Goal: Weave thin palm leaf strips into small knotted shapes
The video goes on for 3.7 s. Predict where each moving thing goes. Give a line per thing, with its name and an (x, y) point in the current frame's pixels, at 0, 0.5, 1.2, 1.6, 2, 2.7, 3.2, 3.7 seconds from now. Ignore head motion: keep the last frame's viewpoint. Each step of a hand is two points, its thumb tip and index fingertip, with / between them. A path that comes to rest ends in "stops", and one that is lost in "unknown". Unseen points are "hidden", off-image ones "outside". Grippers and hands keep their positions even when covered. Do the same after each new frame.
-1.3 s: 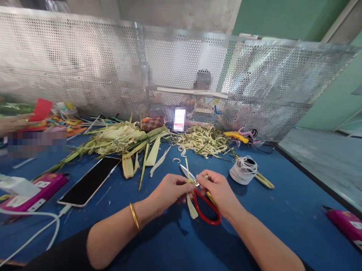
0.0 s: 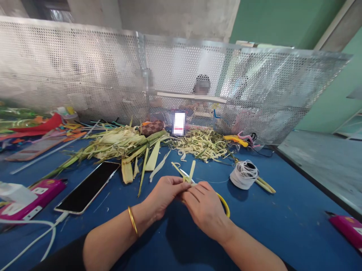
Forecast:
knotted palm leaf strips: (187, 181) (183, 179) (187, 181) (190, 186) (192, 191) (184, 179) (184, 182) (187, 182)
left hand: (196, 185)/(193, 190) (191, 178)/(189, 186) (191, 180)/(188, 184) (195, 184)/(192, 190) (198, 190)/(194, 198) (191, 179)/(189, 185) (191, 181)/(189, 184) (194, 181)/(190, 186)
right hand: (184, 198)/(183, 203) (189, 193)/(186, 185) (191, 189)/(195, 202) (193, 180)/(194, 189) (197, 177)/(200, 189) (186, 200)/(178, 196) (188, 201)/(179, 192) (193, 186)/(196, 198)

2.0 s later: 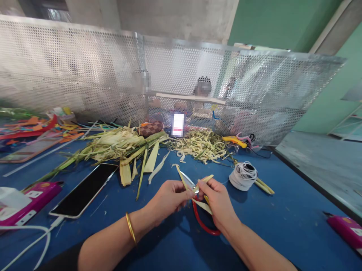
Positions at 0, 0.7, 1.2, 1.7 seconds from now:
knotted palm leaf strips: (192, 193) (184, 181) (184, 184) (187, 184)
left hand: (198, 192)/(194, 200) (191, 181)/(189, 187) (191, 183)/(189, 186) (194, 183)/(190, 188)
right hand: (197, 179)/(200, 192) (186, 202)/(177, 199) (188, 203)/(179, 195) (193, 188)/(196, 200)

